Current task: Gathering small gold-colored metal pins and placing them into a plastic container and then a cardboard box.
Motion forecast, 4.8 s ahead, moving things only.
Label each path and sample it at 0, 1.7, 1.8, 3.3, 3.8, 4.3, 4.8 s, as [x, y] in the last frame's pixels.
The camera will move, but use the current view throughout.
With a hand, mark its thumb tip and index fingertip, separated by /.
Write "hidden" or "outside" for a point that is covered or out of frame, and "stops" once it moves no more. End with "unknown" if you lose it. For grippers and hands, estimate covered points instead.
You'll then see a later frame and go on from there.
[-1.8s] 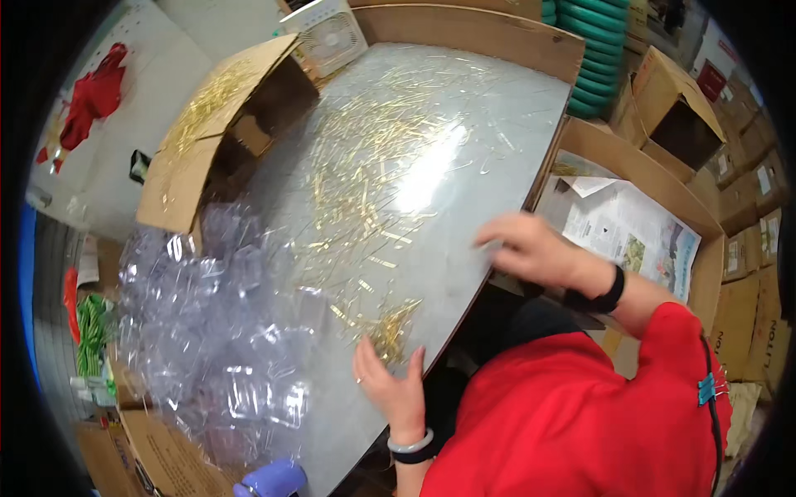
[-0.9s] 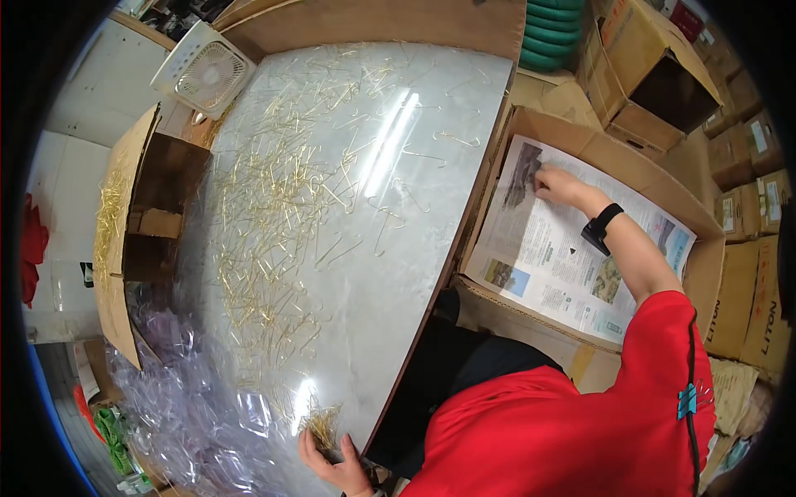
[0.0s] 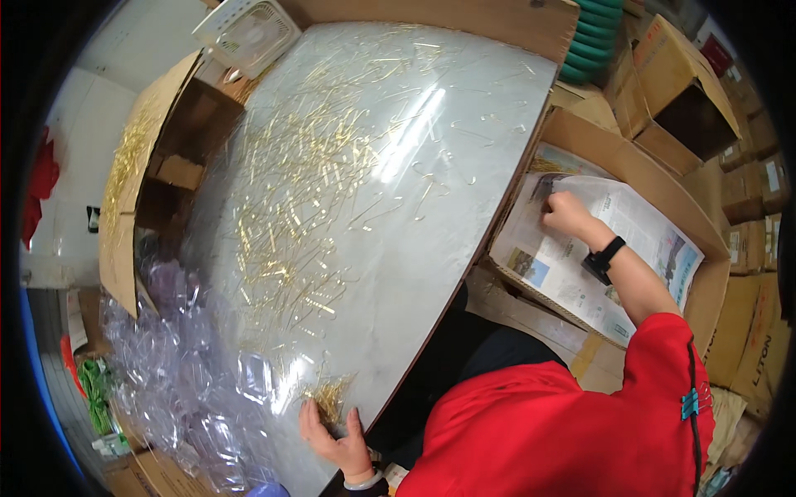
newspaper sheet: [591, 252] [575, 292] stops
bunch of gold pins in a clear plastic tray: [328, 400] [347, 385] [347, 385] [352, 385] [346, 402] [335, 400] [343, 392]
left hand: [352, 410]/[311, 401] [362, 395]/[322, 380] [362, 395]/[324, 380] [369, 391]/[330, 378] [372, 413]/[308, 392] [357, 417]/[314, 399] [364, 404]/[318, 390]
right hand: [545, 217]/[548, 212] [367, 391]/[327, 378] [365, 390]/[327, 378] [371, 375]/[326, 370] [366, 396]/[332, 382] [359, 399]/[320, 392] [363, 389]/[321, 378]

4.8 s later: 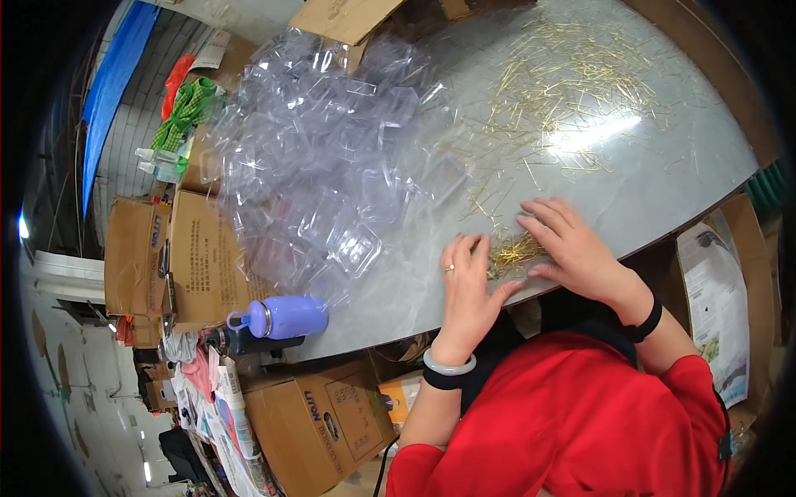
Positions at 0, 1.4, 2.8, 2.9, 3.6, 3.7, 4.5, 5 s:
bunch of gold pins in a clear plastic tray: [511, 255] [499, 261] [504, 264] [504, 265] [507, 267] [509, 264] [535, 257] [529, 262]
left hand: [509, 283]/[488, 237] [493, 295]/[465, 254] [498, 282]/[488, 255] [498, 281]/[488, 254] [499, 278]/[490, 254] [511, 287]/[495, 249] [527, 276]/[519, 243] [526, 284]/[517, 245]
right hand: [533, 264]/[517, 223] [516, 283]/[498, 238] [522, 283]/[505, 252] [521, 283]/[504, 251] [526, 286]/[505, 255] [525, 288]/[506, 249] [563, 271]/[544, 226] [552, 264]/[531, 239]

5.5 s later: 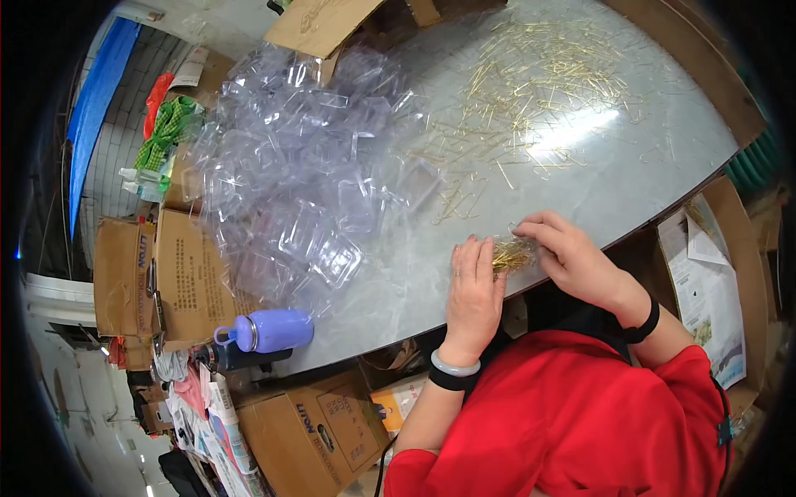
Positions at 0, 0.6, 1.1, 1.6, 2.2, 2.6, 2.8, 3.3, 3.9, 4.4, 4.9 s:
bunch of gold pins in a clear plastic tray: [510, 256] [505, 259] [503, 262] [508, 255] [491, 256] [480, 262] [480, 266] [478, 272] [483, 267] [499, 246] [512, 241]
left hand: [505, 273]/[488, 237] [515, 278]/[493, 238] [508, 278]/[488, 241] [503, 278]/[488, 233] [492, 277]/[468, 229] [496, 277]/[451, 225] [502, 280]/[449, 225] [472, 290]/[461, 259] [479, 276]/[470, 240] [418, 231]/[411, 226] [401, 191]/[395, 205]
right hand: [538, 260]/[518, 234] [532, 258]/[516, 233] [522, 257]/[501, 227] [531, 257]/[510, 227] [495, 277]/[483, 230] [491, 275]/[475, 238] [500, 276]/[483, 249] [506, 273]/[482, 251] [499, 277]/[480, 236] [519, 247]/[499, 225] [520, 239]/[508, 206]

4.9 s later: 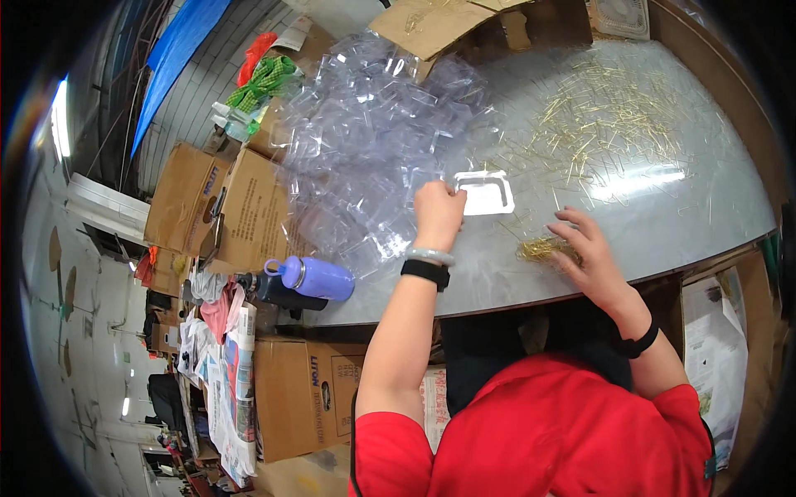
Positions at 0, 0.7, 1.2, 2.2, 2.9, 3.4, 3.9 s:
bunch of gold pins in a clear plastic tray: [542, 248] hidden hidden hidden [508, 269] stops
clear plastic lid: [484, 193] [474, 236] [469, 247] [471, 231] [473, 217] [488, 232] [490, 222]
clear plastic lid: [484, 193] [478, 235] [474, 246] [475, 227] [477, 211] [492, 223] [494, 213]
left hand: [462, 192]/[454, 203] [478, 247]/[471, 241] [473, 258]/[468, 252] [461, 238]/[464, 223] [462, 217]/[465, 204] [478, 231]/[486, 208] [485, 230]/[489, 208]
right hand: [554, 257]/[549, 225] [504, 247]/[501, 242] [507, 255]/[501, 247] [499, 237]/[491, 228] [505, 224]/[497, 215] [506, 240]/[501, 233] [509, 227]/[507, 223]

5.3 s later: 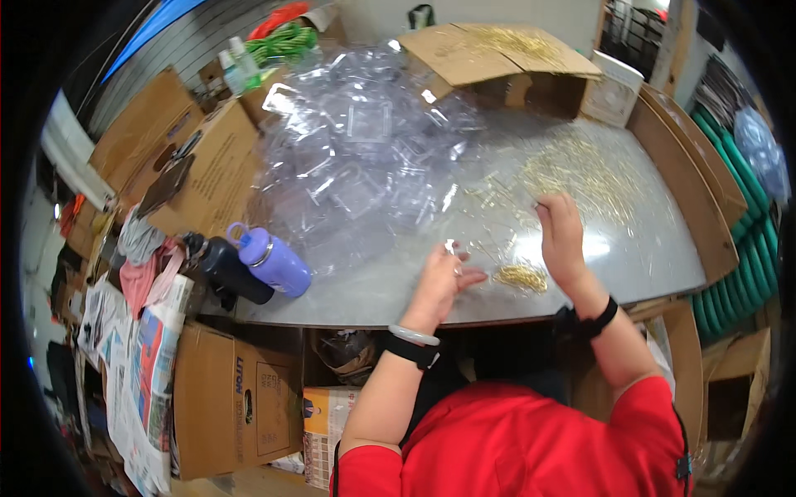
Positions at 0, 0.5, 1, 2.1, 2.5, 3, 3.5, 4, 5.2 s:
bunch of gold pins in a clear plastic tray: [522, 277] [520, 274] [518, 281] [494, 285] [503, 283] [511, 286] [508, 287] stops
clear plastic lid: [463, 258] [469, 293] [471, 342] [489, 283] [499, 288] [512, 291] [509, 292] [507, 292] [500, 289]
clear plastic lid: [532, 199] [560, 218] stops
left hand: [455, 254]/[457, 242] [454, 282]/[450, 270] [454, 323]/[447, 300] [487, 306]/[479, 274] [489, 308]/[465, 258] [501, 309]/[498, 271] [501, 312]/[496, 270] [496, 311]/[498, 269] [495, 307]/[492, 272]
right hand: [536, 210]/[537, 205] [517, 294]/[523, 257] [524, 302]/[522, 270] [508, 307]/[495, 282] [511, 304]/[504, 257] [527, 306]/[528, 271] [529, 297]/[532, 294] [526, 297]/[527, 295] [509, 301]/[515, 273]

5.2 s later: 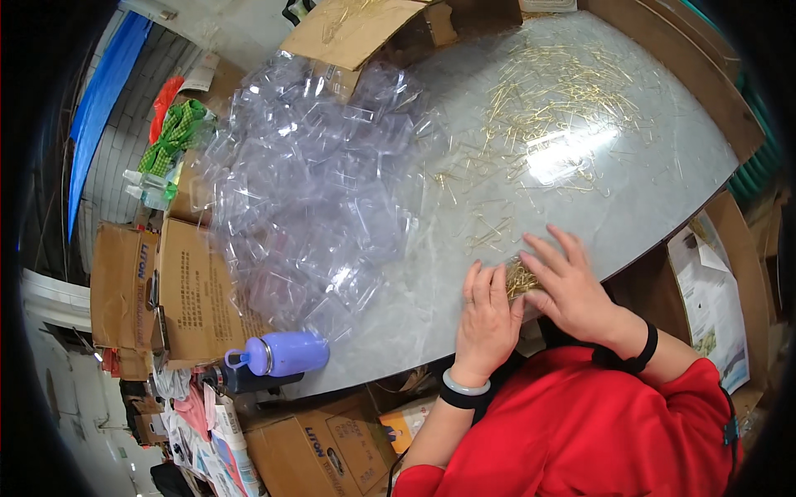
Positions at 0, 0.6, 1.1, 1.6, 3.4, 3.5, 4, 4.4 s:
bunch of gold pins in a clear plastic tray: [517, 278] [513, 277] [515, 279] [512, 279] [500, 273] [501, 272] [503, 304] [506, 306]
clear plastic lid: [517, 278] [514, 277] [516, 279] [513, 278] [503, 272] [504, 272] [506, 300] [505, 303]
left hand: [520, 298]/[501, 264] [518, 298]/[500, 264] [519, 297]/[499, 264] [501, 300]/[497, 270] [507, 292]/[480, 262] [503, 290]/[476, 262] [521, 319]/[481, 286] [525, 320]/[474, 275]
right hand: [532, 289]/[528, 254] [535, 275]/[537, 272] [529, 264]/[523, 253] [521, 281]/[519, 252] [523, 270]/[509, 234] [526, 266]/[513, 235] [533, 314]/[530, 301] [524, 293]/[508, 285]

